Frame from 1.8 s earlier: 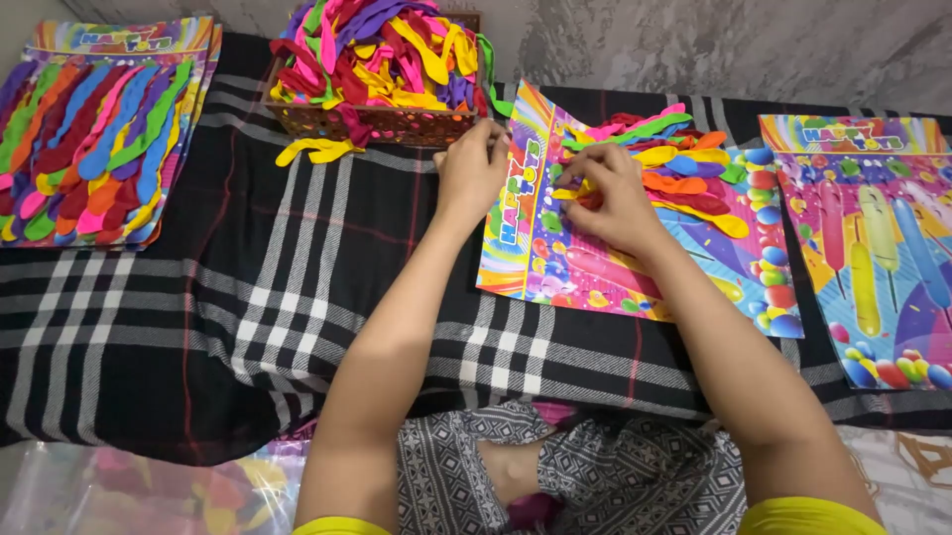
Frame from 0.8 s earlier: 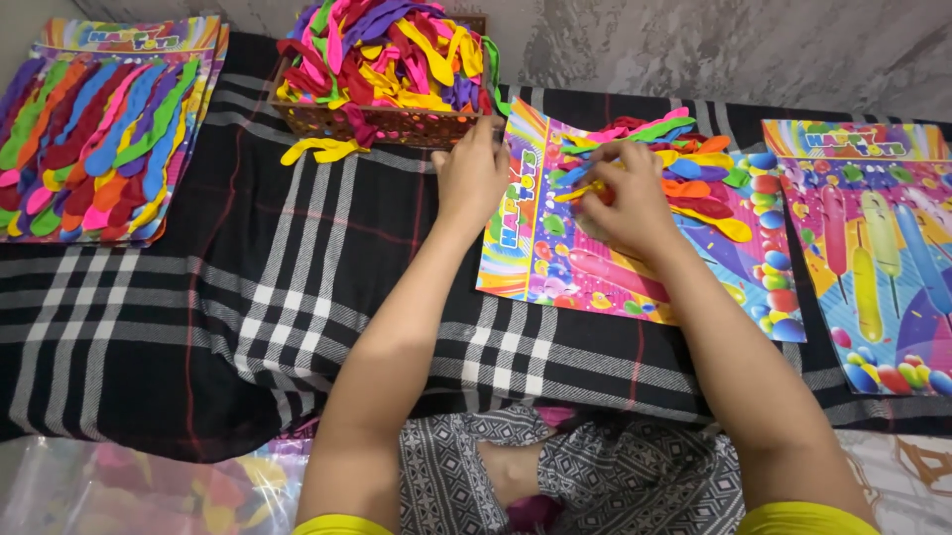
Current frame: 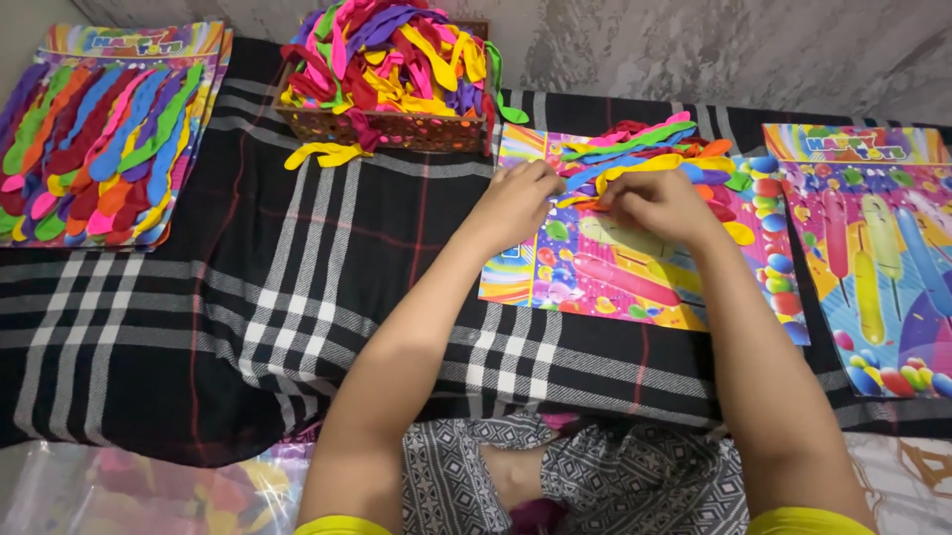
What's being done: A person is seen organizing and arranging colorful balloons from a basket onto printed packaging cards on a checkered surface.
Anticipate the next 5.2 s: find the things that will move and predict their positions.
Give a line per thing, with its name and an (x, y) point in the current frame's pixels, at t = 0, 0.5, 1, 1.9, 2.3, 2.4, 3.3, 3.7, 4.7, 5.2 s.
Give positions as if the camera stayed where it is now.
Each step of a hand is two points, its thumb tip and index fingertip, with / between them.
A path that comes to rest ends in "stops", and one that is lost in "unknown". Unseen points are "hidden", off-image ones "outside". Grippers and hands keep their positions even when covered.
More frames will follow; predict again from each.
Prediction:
long pink balloon: hidden (610, 205) (624, 210) (615, 208) (612, 209) (611, 211) (616, 208) (619, 205) (625, 209) (629, 211)
left hand: (548, 206)/(561, 193) (572, 220)/(586, 204) (503, 179)/(493, 154) (507, 144)/(498, 129) (507, 145)/(500, 130) (506, 144)/(499, 130) (501, 151)/(497, 139) (491, 184)/(483, 151) (504, 222)/(509, 191) (329, 110)/(349, 80)
right hand: (624, 201)/(606, 201) (635, 197)/(617, 190) (616, 219)/(617, 200) (617, 214)/(606, 201) (619, 214)/(611, 203) (619, 215)/(616, 205) (617, 222)/(620, 204) (636, 198)/(629, 186) (578, 195)/(568, 171) (421, 116)/(414, 110)

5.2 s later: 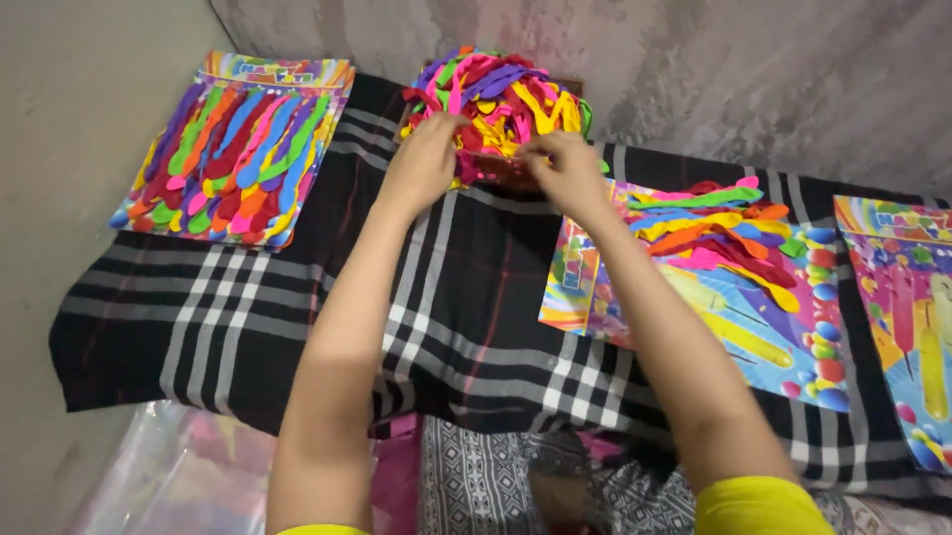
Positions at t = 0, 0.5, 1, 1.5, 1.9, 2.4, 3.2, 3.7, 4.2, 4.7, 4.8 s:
long red balloon: hidden (473, 118) (520, 127) (669, 174) (755, 241) (712, 254) (730, 259) (748, 262) (752, 259) (765, 264) (763, 264)
left hand: (450, 147)/(471, 123) (445, 124)/(465, 91) (499, 129)/(504, 123) (582, 171)/(594, 152) (643, 232)/(648, 229) (668, 265)/(670, 257) (663, 256)/(667, 254) (671, 264)/(677, 261) (671, 275)/(674, 266) stops
right hand: (525, 158)/(520, 153) (477, 130)/(482, 123) (532, 130)/(533, 126) (751, 194)/(734, 193) (879, 259)/(862, 257) (748, 268)/(733, 242) (689, 271)/(688, 259) (697, 263)/(696, 251) (698, 258)/(695, 254) (689, 273)/(684, 271) (691, 271)/(685, 268)

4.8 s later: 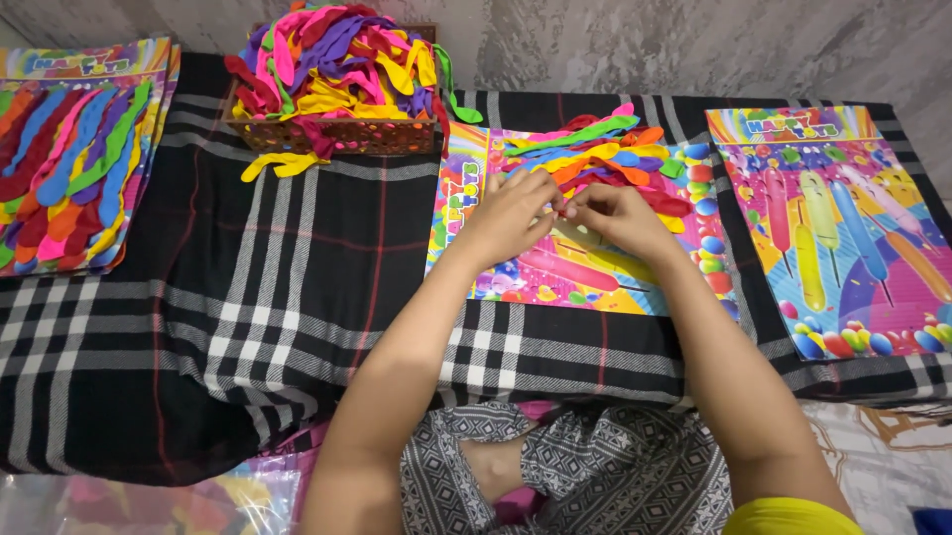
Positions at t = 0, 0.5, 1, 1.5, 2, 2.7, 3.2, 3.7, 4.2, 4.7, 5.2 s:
long red balloon: (637, 193) (640, 196) (643, 198) (645, 198) (647, 199) (649, 198) (647, 198) (653, 201) (654, 201) (651, 208) (645, 212)
left hand: (555, 219)/(554, 211) (553, 218)/(552, 214) (505, 186)/(507, 178) (555, 208)/(557, 200) (563, 210)/(558, 206) (560, 217)/(568, 208) (549, 209)/(553, 203) (558, 211)/(559, 203) (559, 208)/(561, 201) (483, 191)/(478, 182) (452, 170)/(442, 166)
right hand: (571, 215)/(566, 212) (566, 219)/(565, 212) (564, 211)/(566, 209) (568, 199)/(565, 207) (571, 210)/(564, 201) (585, 196)/(567, 188) (568, 213)/(563, 205) (572, 195)/(569, 191) (571, 205)/(570, 198) (572, 213)/(573, 202) (565, 218)/(565, 209)

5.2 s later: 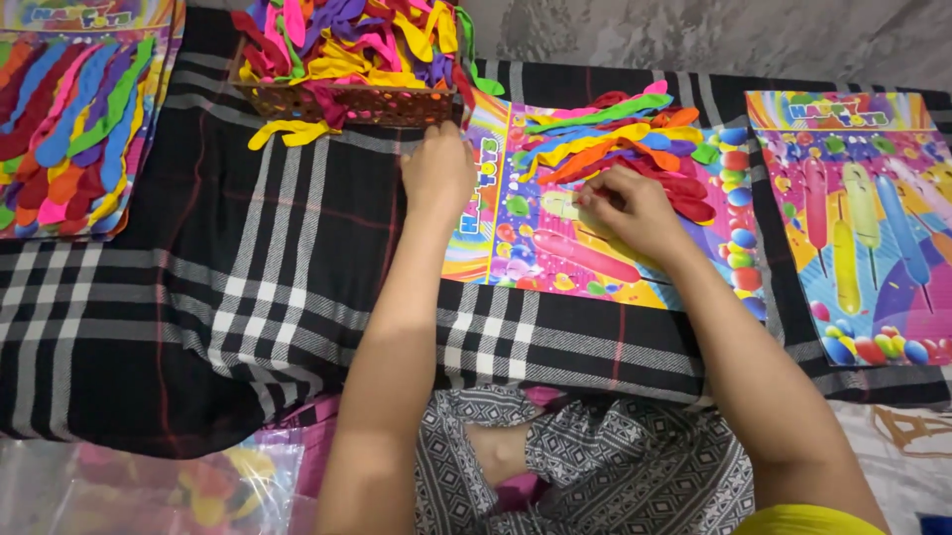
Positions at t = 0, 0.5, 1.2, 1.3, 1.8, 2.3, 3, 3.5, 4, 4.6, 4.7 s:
left hand: (467, 145)/(456, 141) (487, 118)/(488, 121) (486, 109)/(494, 112) (487, 109)/(484, 121) (479, 106)/(476, 120) (484, 109)/(491, 115) (484, 109)/(488, 112) stops
right hand: (585, 202)/(585, 193) (577, 205)/(578, 192) (577, 209)/(573, 193) (576, 206)/(581, 200) (585, 203)/(579, 199) (589, 209)/(576, 204) (599, 207)/(576, 203) (601, 193)/(576, 195) (612, 190)/(577, 193) (596, 200)/(577, 192) (601, 197)/(580, 184)

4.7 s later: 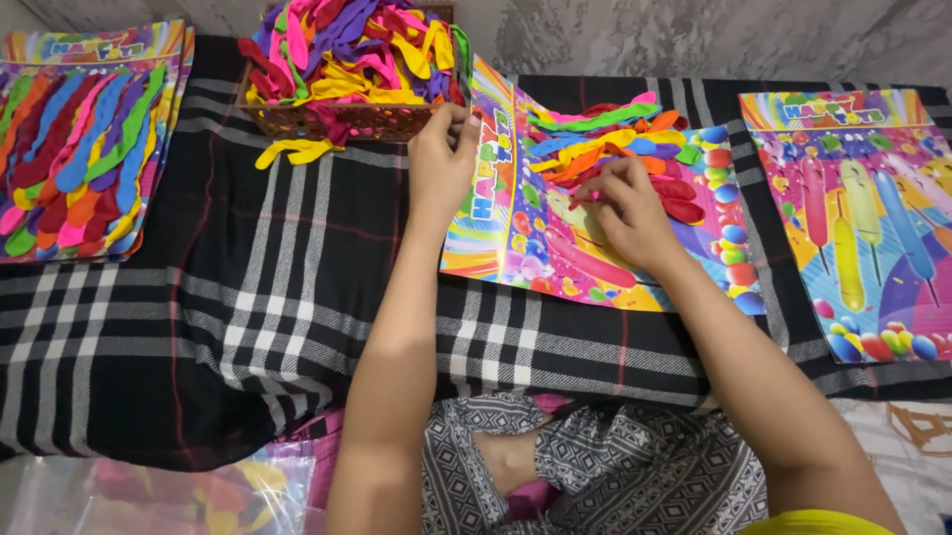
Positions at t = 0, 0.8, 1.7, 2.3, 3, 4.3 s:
long red balloon: (668, 205) (669, 205) (668, 206) (678, 209) (682, 200) (642, 184)
left hand: (475, 121)/(477, 125) (473, 121)/(476, 126) (477, 121)/(478, 127) (473, 121)/(474, 126) (479, 168)/(461, 137) (519, 194)/(515, 163)
right hand: (598, 206)/(577, 194) (593, 215)/(575, 208) (592, 216)/(574, 211) (593, 209)/(597, 200) (600, 202)/(592, 182) (670, 168)/(649, 144)

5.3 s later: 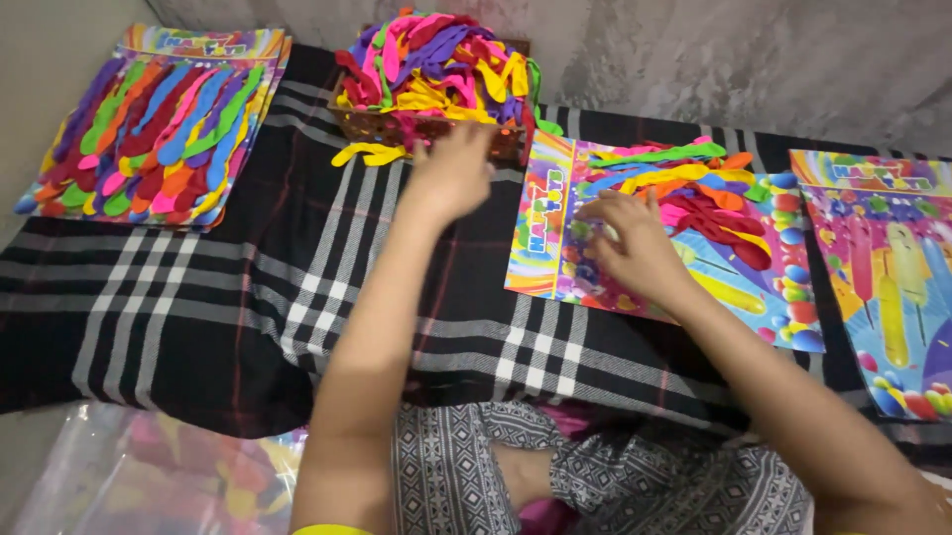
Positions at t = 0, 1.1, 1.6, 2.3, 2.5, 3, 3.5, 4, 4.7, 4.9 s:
long purple balloon: hidden hidden hidden hidden (449, 90) (501, 147) (619, 168) (638, 224) (671, 203) (667, 200)
left hand: (490, 172)/(491, 128) (439, 129)/(436, 122) (437, 125)/(430, 112) (402, 113)/(408, 91) (406, 111)/(416, 91) (479, 137)/(488, 131) (530, 153)/(529, 147) (574, 218)/(592, 188) (611, 196)/(615, 199) (582, 190)/(584, 194)
right hand: (594, 240)/(578, 217) (468, 115)/(479, 115) (487, 113)/(479, 105) (448, 93)/(453, 81) (460, 94)/(460, 99) (513, 153)/(519, 160) (706, 185)/(696, 189) (698, 208)/(696, 232) (724, 205)/(718, 218) (748, 201)/(742, 222)

